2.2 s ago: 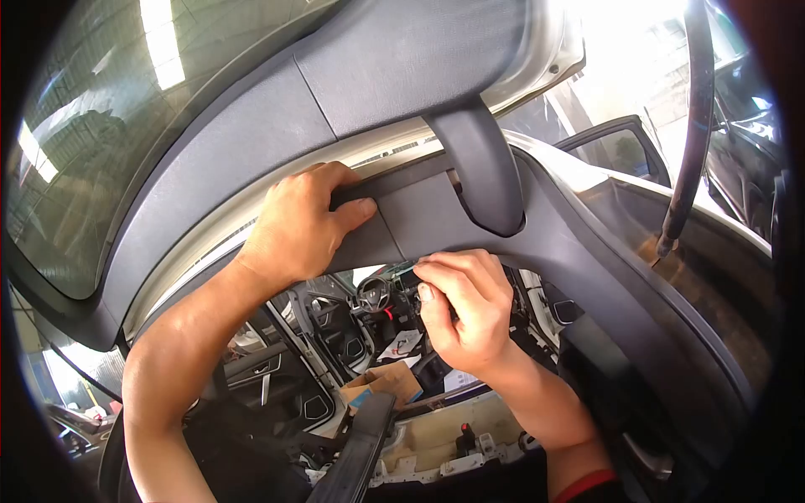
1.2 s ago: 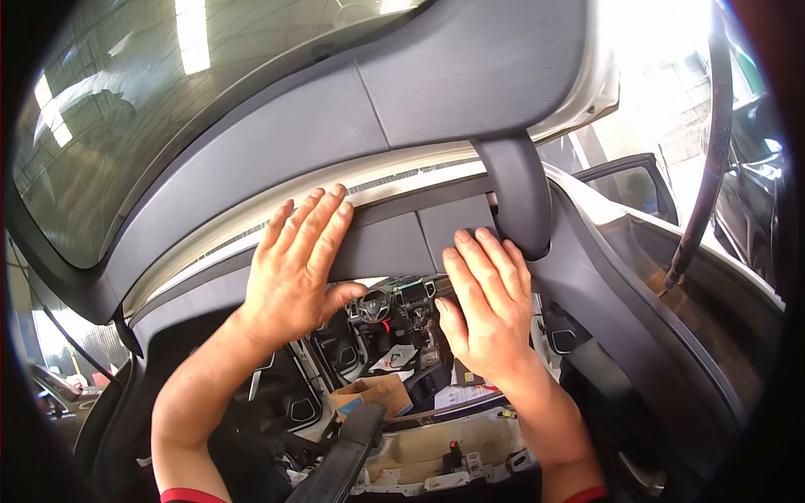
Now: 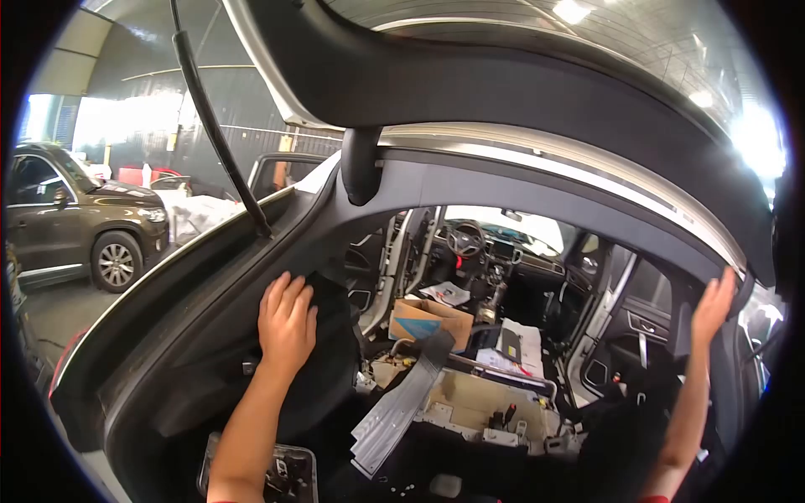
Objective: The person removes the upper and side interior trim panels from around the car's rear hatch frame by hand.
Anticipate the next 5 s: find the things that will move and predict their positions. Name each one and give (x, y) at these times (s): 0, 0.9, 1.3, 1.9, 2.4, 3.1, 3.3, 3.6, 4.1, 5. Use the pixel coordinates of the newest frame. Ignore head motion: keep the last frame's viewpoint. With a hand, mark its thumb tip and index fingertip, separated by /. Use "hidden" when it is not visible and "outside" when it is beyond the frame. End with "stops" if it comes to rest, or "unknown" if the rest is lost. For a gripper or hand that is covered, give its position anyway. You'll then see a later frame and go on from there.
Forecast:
black rubber weatherstrip: (591, 191) (591, 191) (591, 191) (591, 191) (591, 191) (606, 192) (606, 189) (611, 188) (609, 196) (604, 202)
left hand: (319, 312)/(313, 290) (316, 327)/(306, 297) (317, 323)/(305, 293) (317, 331)/(306, 302) (326, 312)/(314, 285) (391, 190)/(381, 168) (422, 204)/(407, 169) (432, 198)/(419, 162) (426, 203)/(419, 170) (418, 203)/(422, 178)
right hand: (718, 282)/(729, 268) (376, 174)/(406, 185) (367, 180)/(400, 186) (425, 171)/(440, 145) (427, 163)/(441, 144) (423, 152)/(431, 148) (424, 154)/(431, 149) (427, 152)/(434, 148) (425, 153)/(429, 146) (434, 172)/(416, 161)

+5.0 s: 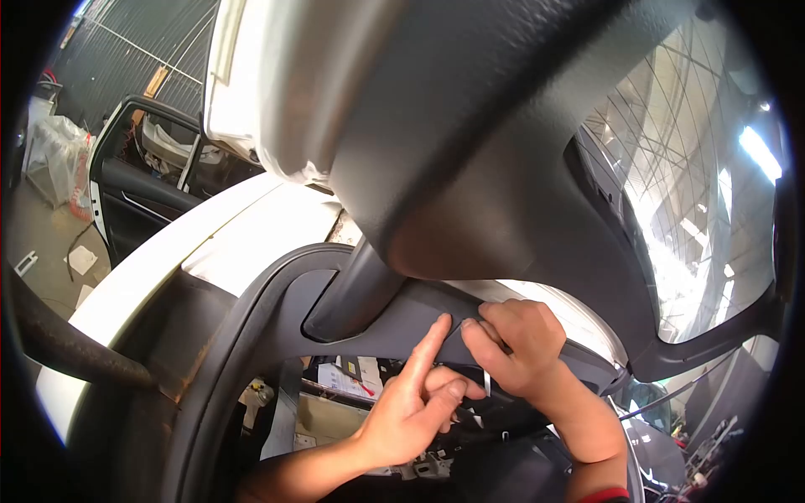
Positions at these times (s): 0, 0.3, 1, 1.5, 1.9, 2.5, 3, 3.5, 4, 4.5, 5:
black rubber weatherstrip: (572, 351) (576, 350) (576, 347) (581, 350) (573, 346) (577, 349) (555, 332) stops
left hand: (454, 385)/(436, 323) (437, 380)/(437, 317) (453, 391)/(443, 334) (461, 375)/(449, 337) (456, 374)/(448, 338) (461, 385)/(453, 324) (411, 368)/(401, 347) (404, 392)/(401, 364) (430, 391)/(439, 364) (478, 340)/(509, 320) (474, 324)/(489, 308)
right hand: (477, 340)/(467, 327) (481, 347)/(463, 321) (474, 336)/(461, 320) (494, 344)/(474, 320) (483, 332)/(483, 306) (492, 325)/(501, 304) (451, 371)/(479, 340) (424, 364)/(431, 339) (494, 385)/(518, 361) (495, 387)/(521, 364) (459, 383)/(461, 360)

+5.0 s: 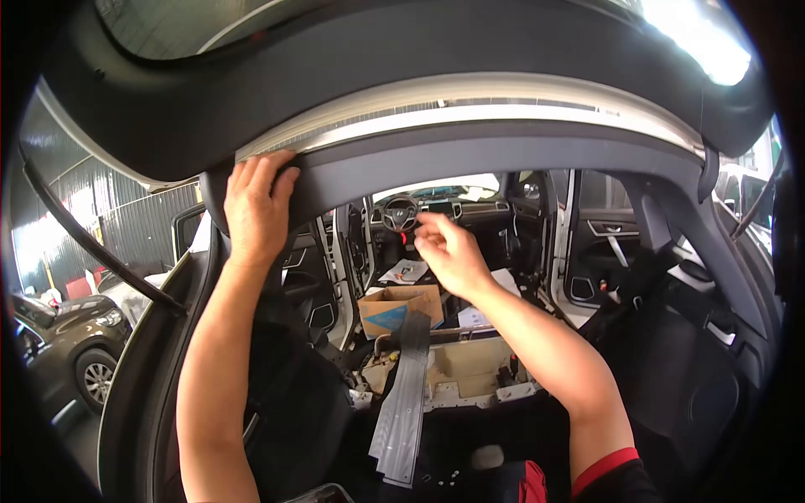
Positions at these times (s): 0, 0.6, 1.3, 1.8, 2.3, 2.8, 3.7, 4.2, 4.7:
long gray plastic trim panel: (484, 156) (484, 156) (484, 156) (484, 156) (484, 156) (475, 161) (465, 173) (464, 166) (454, 176)
black rubber weatherstrip: (484, 130) (484, 130) (502, 128) (488, 129) (500, 131) (443, 143) stops
left hand: (291, 174)/(288, 157) (294, 175)/(289, 154) (283, 185)/(276, 164) (340, 210)/(308, 163) (344, 208)/(322, 167) (295, 212)/(265, 165) (299, 222)/(294, 198) (290, 216)/(299, 201) (268, 212)/(300, 197)
right hand: (416, 241)/(419, 218) (363, 231)/(354, 221) (306, 150)/(329, 144) (303, 155)/(325, 149) (323, 168)/(328, 159) (322, 203)/(316, 171) (311, 209)/(304, 178) (306, 199)/(302, 181) (303, 200)/(309, 190)

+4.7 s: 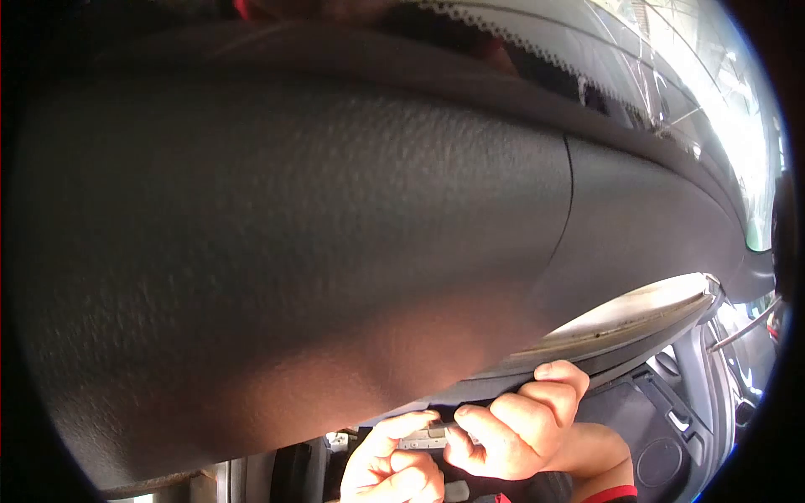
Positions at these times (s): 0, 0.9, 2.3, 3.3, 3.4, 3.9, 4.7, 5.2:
long gray plastic trim panel: (597, 377) (610, 373) (606, 381) (612, 384) (614, 379) (611, 381) (612, 392) (609, 395)
left hand: (419, 469)/(430, 405) (411, 411)/(409, 377) (426, 433)/(424, 387) (434, 430)/(427, 391) (429, 432)/(416, 375) (423, 428)/(410, 375) (465, 443)/(454, 439) (388, 465)/(378, 470)
right hand: (451, 426)/(467, 418) (442, 409)/(476, 401) (441, 417)/(459, 409) (430, 419)/(453, 374) (432, 419)/(455, 373) (431, 417)/(451, 377) (411, 481)/(406, 488) (434, 442)/(439, 432)

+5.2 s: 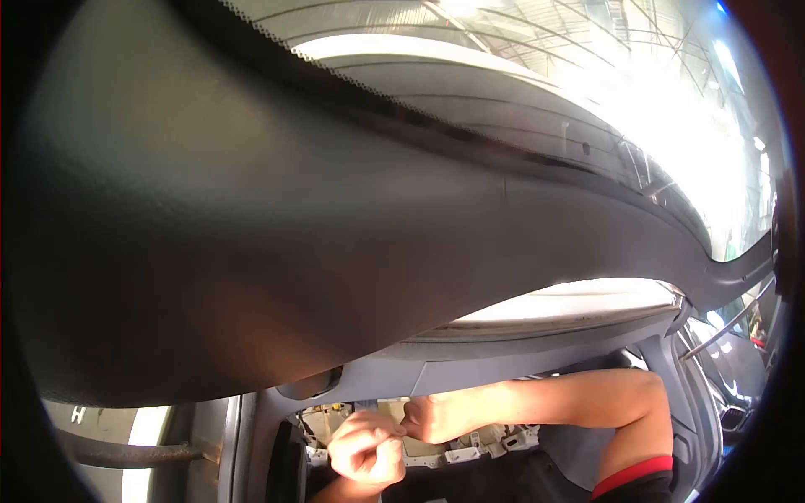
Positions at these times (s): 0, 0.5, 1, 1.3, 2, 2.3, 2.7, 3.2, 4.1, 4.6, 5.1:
long gray plastic trim panel: (566, 360) (569, 355) (571, 349) (575, 351) (581, 346) stops
black rubber weatherstrip: (566, 342) (566, 342) (566, 342) (566, 342) (566, 342) (566, 342) (566, 342) (566, 342) hidden hidden (591, 342)
left hand: (387, 431)/(379, 432) (416, 403)/(416, 373) (415, 385)/(412, 372) (415, 393)/(405, 360) (410, 392)/(418, 364) (417, 398)/(423, 373) (394, 427)/(346, 398) (409, 413)/(364, 378) unknown
right hand: (422, 424)/(425, 415) (428, 379)/(436, 321) (443, 370)/(440, 329) (437, 362)/(443, 329) (440, 367)/(444, 333) (446, 374)/(444, 329) (437, 371)/(443, 332) (439, 368)/(445, 338) unknown

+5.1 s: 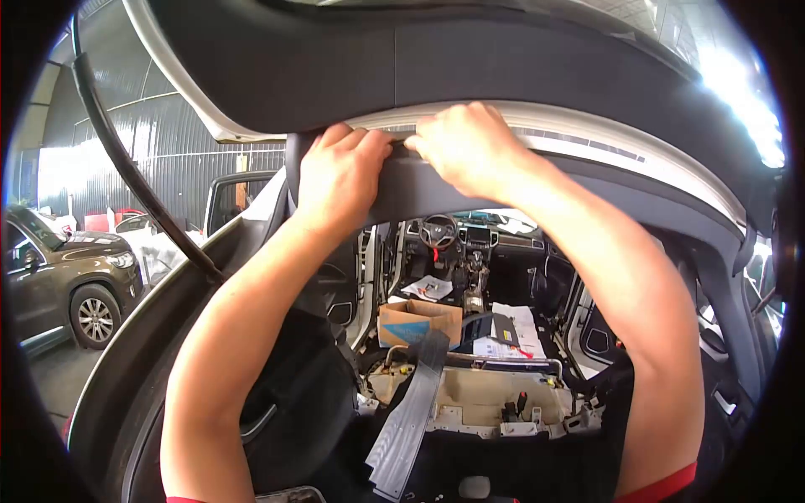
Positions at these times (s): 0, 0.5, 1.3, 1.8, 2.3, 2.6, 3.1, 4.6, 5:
black rubber weatherstrip: (579, 169) (586, 170) (584, 168) (602, 173) (618, 175) (624, 176) (660, 172) (678, 183) (677, 184)
left hand: (385, 152)/(387, 142) (379, 183)/(399, 154) (386, 192)/(399, 146) (424, 156)/(418, 137) (412, 132)/(406, 125) (408, 126)/(400, 121) (503, 145)/(467, 127) (604, 150)/(573, 136) (588, 142)/(568, 132)
right hand: (417, 148)/(431, 148) (414, 140)/(436, 146) (414, 143)/(431, 143) (469, 163)/(485, 152) (506, 161)/(525, 152) (525, 140)/(543, 135) (612, 150)/(620, 153) (733, 222)/(732, 213) (740, 222)/(737, 218)

